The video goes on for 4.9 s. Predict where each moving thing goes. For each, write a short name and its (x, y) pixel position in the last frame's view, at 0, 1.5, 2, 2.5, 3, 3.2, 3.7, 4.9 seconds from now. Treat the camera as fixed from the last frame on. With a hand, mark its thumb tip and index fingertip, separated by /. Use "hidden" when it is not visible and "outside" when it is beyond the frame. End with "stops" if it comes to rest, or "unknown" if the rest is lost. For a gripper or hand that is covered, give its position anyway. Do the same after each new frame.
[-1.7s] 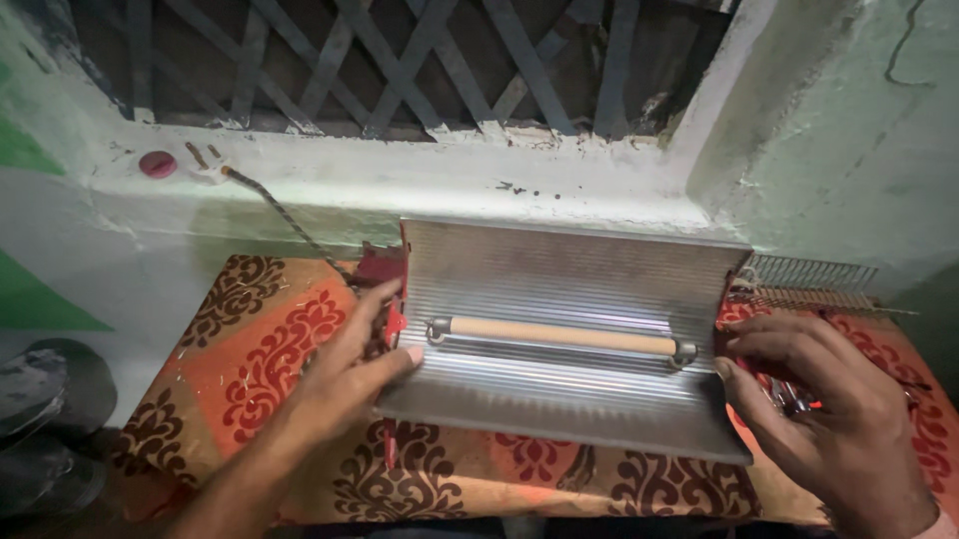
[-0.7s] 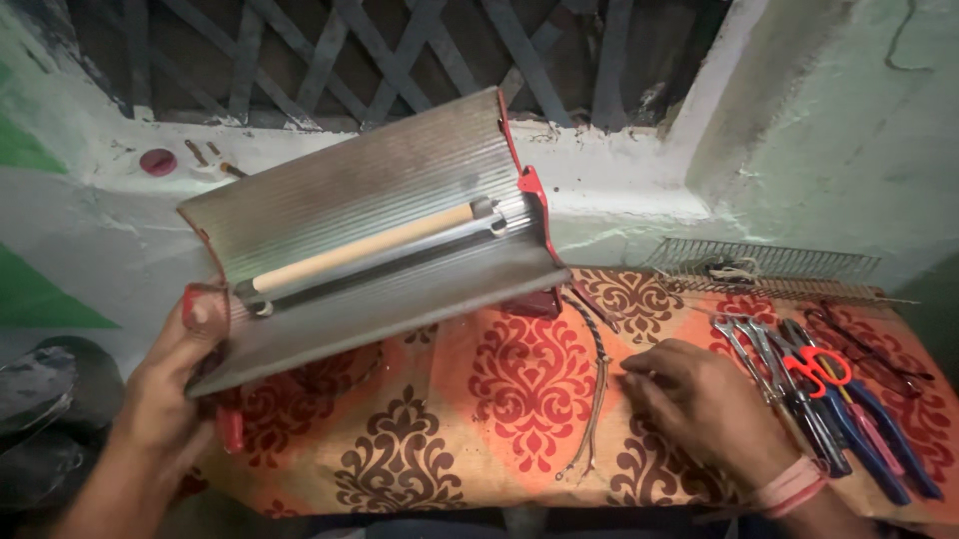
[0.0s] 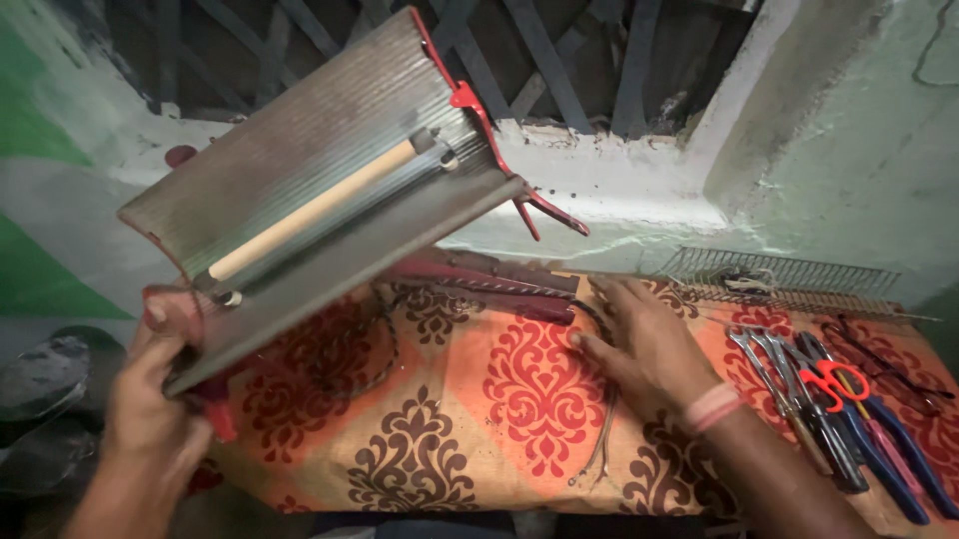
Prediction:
metal heater reflector with rod and red ends: (322, 210) (263, 242) (255, 262) (345, 287) (452, 284) (467, 294) (463, 307) (540, 396)
left hand: (153, 308)/(197, 303) (91, 359)/(138, 334) (75, 378)/(131, 344) (160, 370)/(209, 343) (274, 326)/(321, 319) (286, 333)/(331, 319) (293, 325)/(331, 311) (391, 353)/(398, 354)
right hand: (582, 338)/(597, 277) (446, 384)/(438, 350) (364, 416)/(356, 367) (488, 406)/(481, 376) (584, 421)/(620, 438) (588, 421)/(613, 423) (613, 431)/(644, 444) (676, 357)/(657, 355)

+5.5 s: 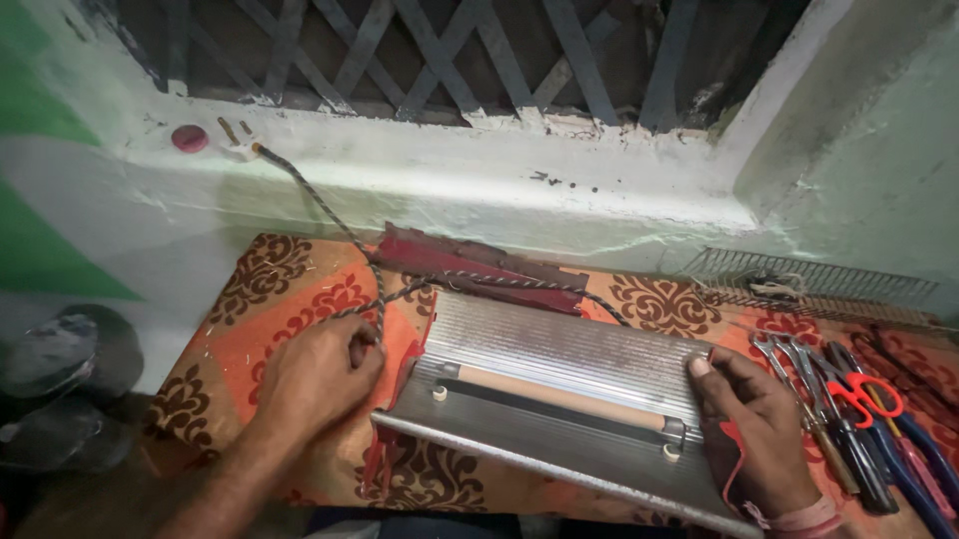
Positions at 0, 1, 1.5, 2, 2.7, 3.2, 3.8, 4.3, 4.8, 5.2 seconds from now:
braided power cord with plug: (381, 302) (381, 302) (372, 300) (368, 304) (362, 324) stops
left hand: (380, 351)/(368, 342) (324, 253)/(315, 254) (350, 234)/(338, 259) (337, 226)/(337, 243) (347, 240)/(324, 221) (379, 321)/(376, 305) (387, 299)/(382, 276) (392, 303)/(384, 278) (392, 304)/(374, 264) (445, 274)/(435, 221)
right hand: (701, 371)/(693, 362) (702, 369)/(708, 360) (705, 369)/(701, 361) (705, 367)/(704, 358) (699, 370)/(688, 358) (687, 314)/(670, 302) (577, 314)/(588, 267) (573, 314)/(576, 269) (575, 310)/(575, 248) (577, 305)/(575, 249)

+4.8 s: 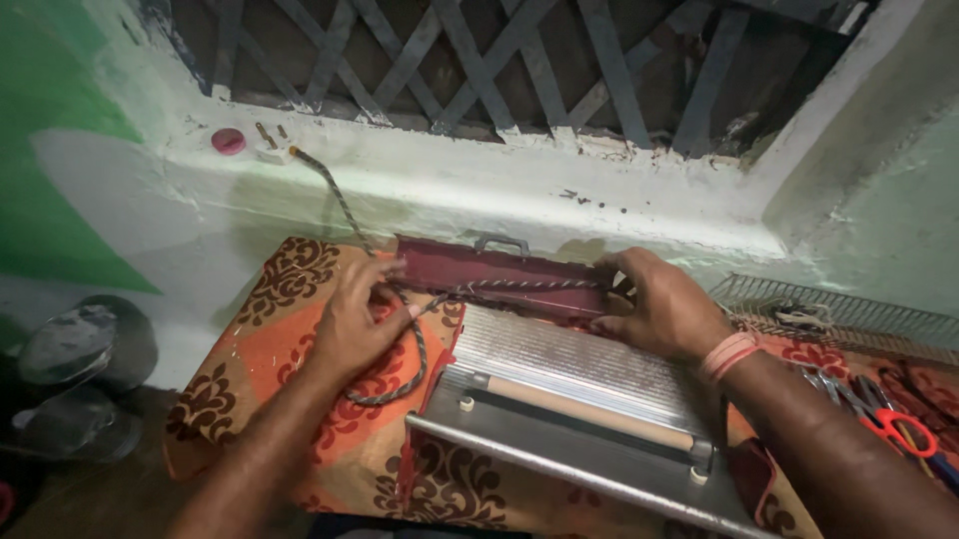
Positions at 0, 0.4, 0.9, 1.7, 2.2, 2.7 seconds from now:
braided power cord with plug: (415, 320) (415, 320) (415, 320) (427, 355) (423, 359) (405, 290)
left hand: (414, 309)/(399, 268) (469, 282)/(463, 230) (520, 257)/(521, 244) (507, 238)/(511, 220) (524, 239)/(523, 223) (532, 250)/(529, 245)
right hand: (597, 326)/(599, 265) (599, 322)/(601, 266) (604, 327)/(602, 254) (638, 305)/(627, 281) (660, 307)/(642, 283) (659, 323)/(646, 298)

